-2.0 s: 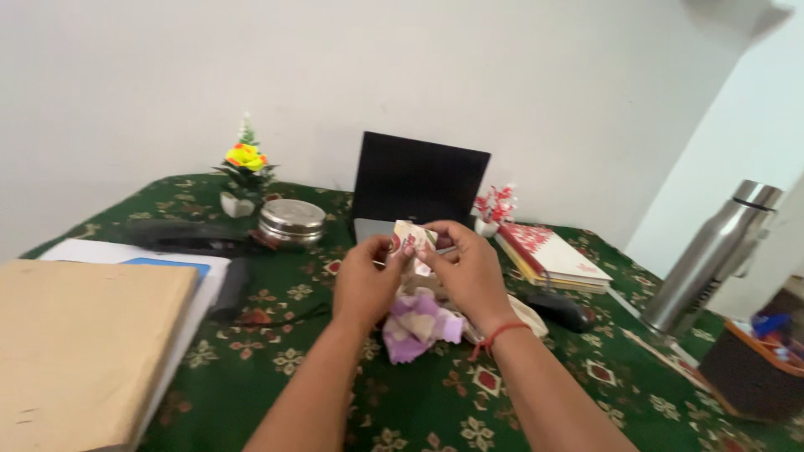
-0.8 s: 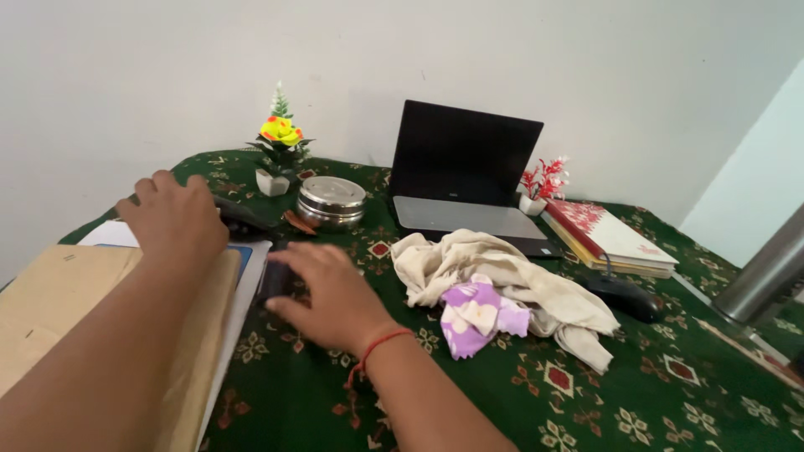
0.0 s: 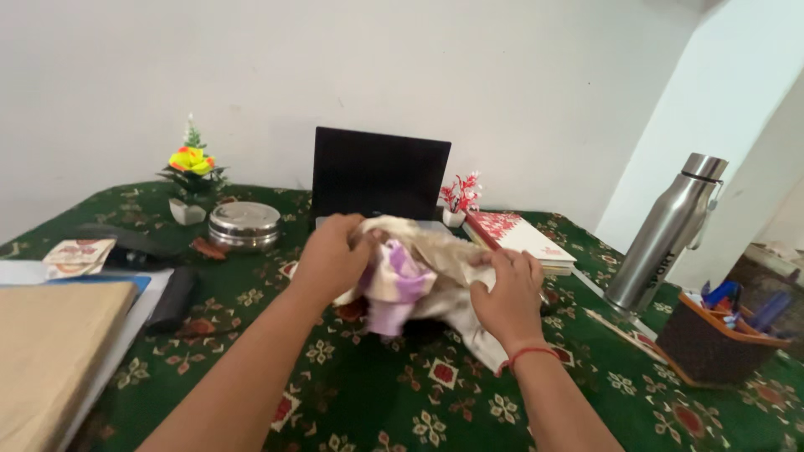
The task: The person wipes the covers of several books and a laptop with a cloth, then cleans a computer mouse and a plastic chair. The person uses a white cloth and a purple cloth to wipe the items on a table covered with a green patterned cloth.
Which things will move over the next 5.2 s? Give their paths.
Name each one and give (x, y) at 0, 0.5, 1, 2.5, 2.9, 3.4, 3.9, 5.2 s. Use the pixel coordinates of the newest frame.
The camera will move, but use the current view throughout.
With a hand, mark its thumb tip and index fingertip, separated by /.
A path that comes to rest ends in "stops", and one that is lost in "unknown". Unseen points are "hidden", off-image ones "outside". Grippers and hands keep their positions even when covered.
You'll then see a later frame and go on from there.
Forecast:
purple cloud-patterned cloth: (396, 284) (362, 379) (366, 399) (198, 215) (245, 237) (407, 283) (472, 268) (408, 283)
white cloth: (446, 276) (378, 267) (423, 308) (421, 262) (275, 330) stops
left hand: (379, 238)/(373, 236) (348, 208)/(345, 207) (392, 383)/(385, 335) (135, 201)/(130, 196) (191, 166)/(214, 157) (357, 221)/(369, 215) (381, 150)/(389, 158) (424, 166)/(409, 179)
right hand: (475, 281)/(475, 263) (374, 289)/(414, 235) (455, 329)/(454, 294) (481, 249)/(478, 234) (317, 268)/(307, 253) (427, 223)/(417, 220) (523, 202)/(518, 200) (550, 229)/(539, 202)

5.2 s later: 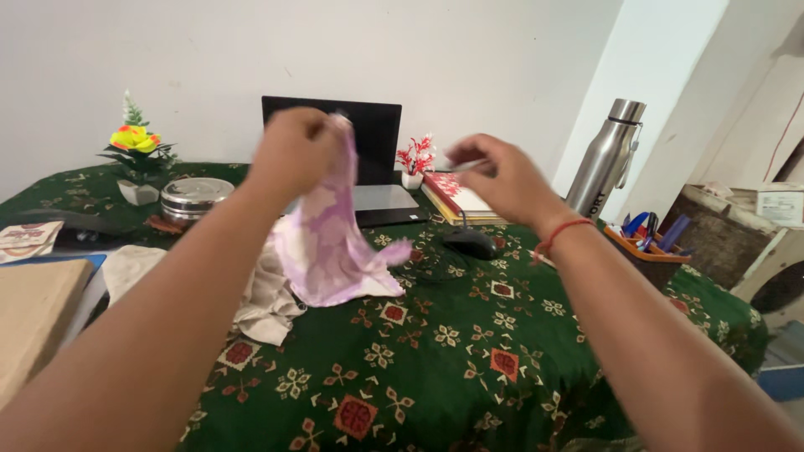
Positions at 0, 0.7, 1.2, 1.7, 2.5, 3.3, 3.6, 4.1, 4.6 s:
purple cloud-patterned cloth: (327, 232) (348, 224) (404, 222) (395, 234) (414, 289) (419, 327) (411, 331) (428, 228) (418, 305)
left hand: (340, 127)/(331, 141) (317, 92)/(319, 105) (373, 95)/(369, 107) (310, 138)/(316, 142) (346, 217)/(352, 222) (393, 301)/(389, 272) (369, 312)/(367, 293) (368, 208)/(369, 203) (374, 303)/(352, 295)
right hand: (455, 176)/(446, 153) (451, 208)/(439, 206) (439, 241)/(427, 223) (486, 185)/(476, 181) (490, 248)/(488, 247) (458, 299)/(452, 275) (456, 311)/(448, 276) (496, 216)/(498, 211) (482, 297)/(480, 292)

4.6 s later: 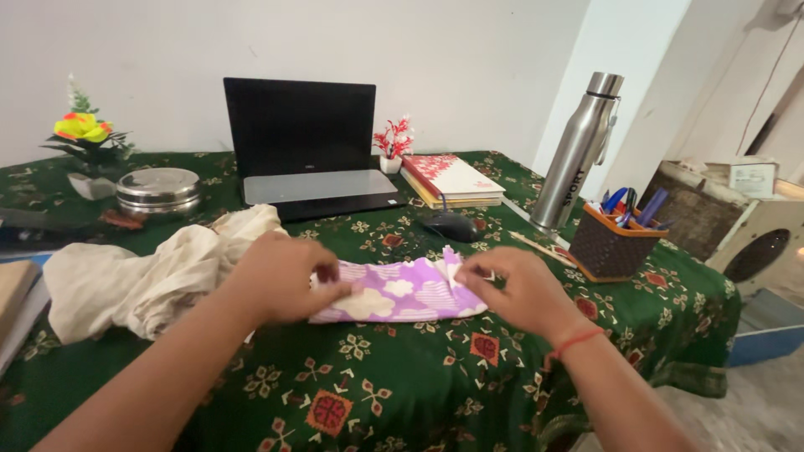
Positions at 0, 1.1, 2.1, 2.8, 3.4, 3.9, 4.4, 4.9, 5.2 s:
purple cloud-patterned cloth: (396, 291) (426, 289) (372, 294) (399, 280) (391, 263) (385, 280) (532, 257) (537, 268) (536, 254)
left hand: (350, 291)/(326, 284) (378, 301)/(372, 271) (348, 282)/(350, 261) (345, 291)/(329, 250) (333, 289)/(343, 256) (369, 288)/(378, 244) (513, 274)/(522, 229) (558, 298)/(530, 249) (559, 282)/(553, 249)
right hand: (461, 281)/(460, 276) (475, 297)/(498, 277) (357, 287)/(361, 263) (416, 253)/(430, 240) (341, 305)/(351, 269) (391, 289)/(382, 274) (523, 278)/(526, 253) (579, 269)/(683, 242) (591, 264)/(663, 228)

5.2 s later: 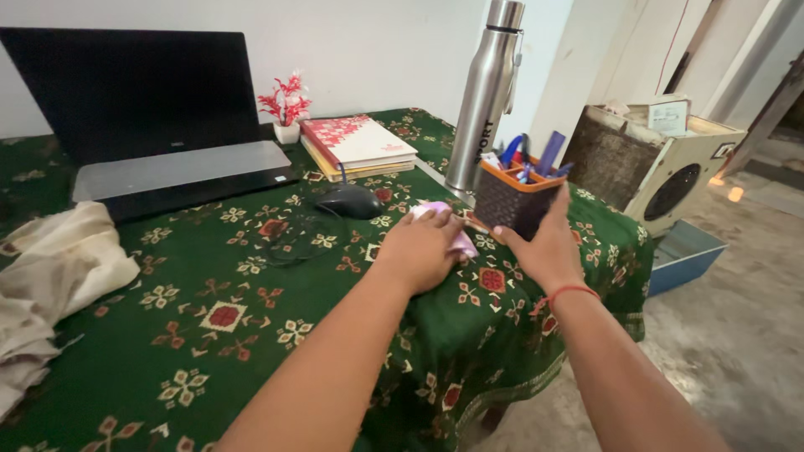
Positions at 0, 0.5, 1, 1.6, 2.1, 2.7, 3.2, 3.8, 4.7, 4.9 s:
white cloth: (44, 282) (44, 282) (44, 282) (44, 282) (44, 282) (44, 282) (44, 282) outside (322, 210) (297, 208)
brown pen holder with pens: (515, 198) (504, 191) (494, 197) stops
black computer mouse: (349, 202) (349, 202) (349, 202) (332, 201) (297, 228) (264, 251) (265, 236) (261, 238) (263, 243) (271, 246)
left hand: (462, 255)/(456, 217) (476, 237)/(450, 202) (382, 230)/(360, 178) (228, 253)/(204, 209) (251, 262)/(234, 225) (171, 253)/(182, 230) (215, 260)/(207, 236) (140, 249)/(46, 215) (262, 254)/(217, 183) (288, 270)/(254, 199)
right hand: (496, 230)/(570, 183) (490, 230)/(554, 188) (510, 215)/(562, 174) (325, 216)/(331, 172) (284, 239)/(276, 205) (240, 275)/(230, 229) (250, 257)/(254, 214) (238, 261)/(260, 188) (273, 223)/(302, 209) (263, 228)/(276, 211)

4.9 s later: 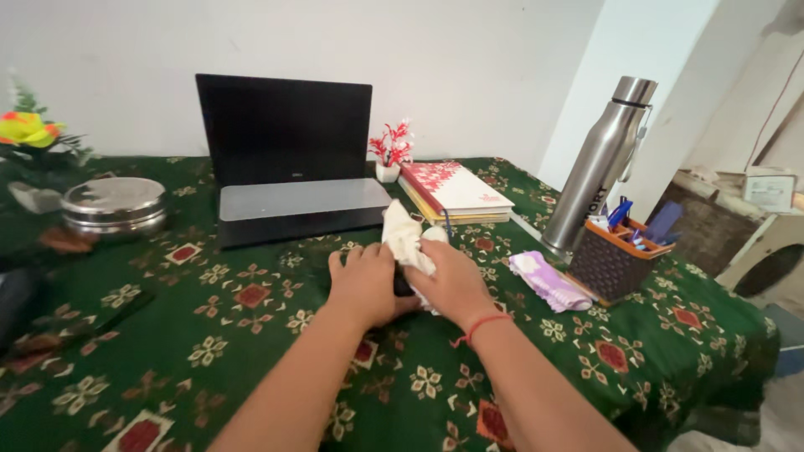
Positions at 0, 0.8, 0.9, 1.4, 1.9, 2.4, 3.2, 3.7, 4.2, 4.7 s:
white cloth: (412, 245) (375, 251) (378, 251) (370, 238) (392, 281) (346, 191) (434, 223) (493, 223) stops
black computer mouse: (402, 282) hidden hidden hidden hidden (462, 252) stops
left hand: (418, 308)/(390, 236) (377, 276)/(371, 250) (381, 276)/(368, 247) (376, 274)/(367, 256) (378, 285)/(366, 233) (315, 260)/(249, 237) (287, 249)/(236, 238) (273, 237)/(222, 231) (265, 234)/(206, 225) (228, 221)/(210, 224)
right hand: (407, 266)/(415, 250) (382, 281)/(372, 256) (383, 278)/(380, 254) (368, 259)/(369, 239) (409, 303)/(411, 289) (377, 203)/(360, 165) (463, 219)/(464, 214) (333, 238)/(363, 200) (374, 232)/(401, 212) (391, 210)/(402, 221)

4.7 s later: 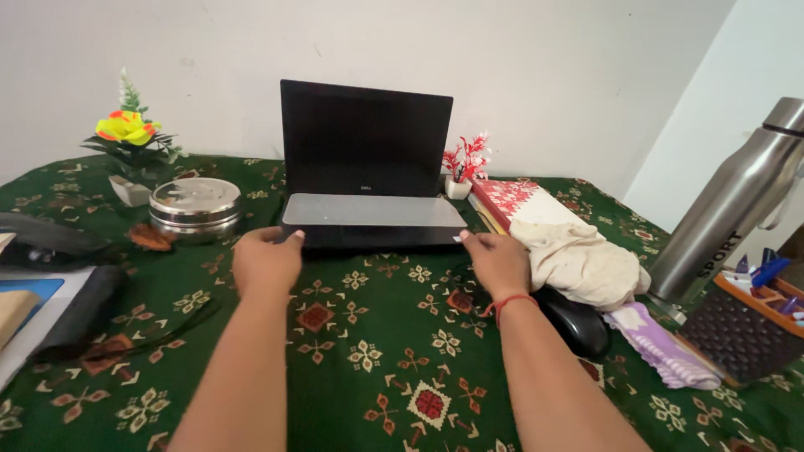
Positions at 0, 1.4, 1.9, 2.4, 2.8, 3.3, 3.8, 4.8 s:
black laptop: (367, 172) (344, 178) (346, 184) (351, 189) stops
round steel tin: (196, 208) (196, 208) (196, 208) (196, 208) (196, 208) (201, 200) (207, 202) (161, 369)
left hand: (297, 235)/(279, 236) (258, 249)/(258, 262) (274, 279)/(258, 294) (286, 274)/(254, 251) (288, 223)/(244, 173) (241, 231)/(191, 215) (240, 235)/(192, 223) (184, 413)/(118, 356)
right hand: (464, 236)/(473, 248) (460, 241)/(460, 242) (466, 259)/(467, 253) (464, 256)/(469, 241) (374, 287)/(378, 245) (364, 281)/(361, 242) (365, 274)/(361, 240) (239, 445)/(197, 336)

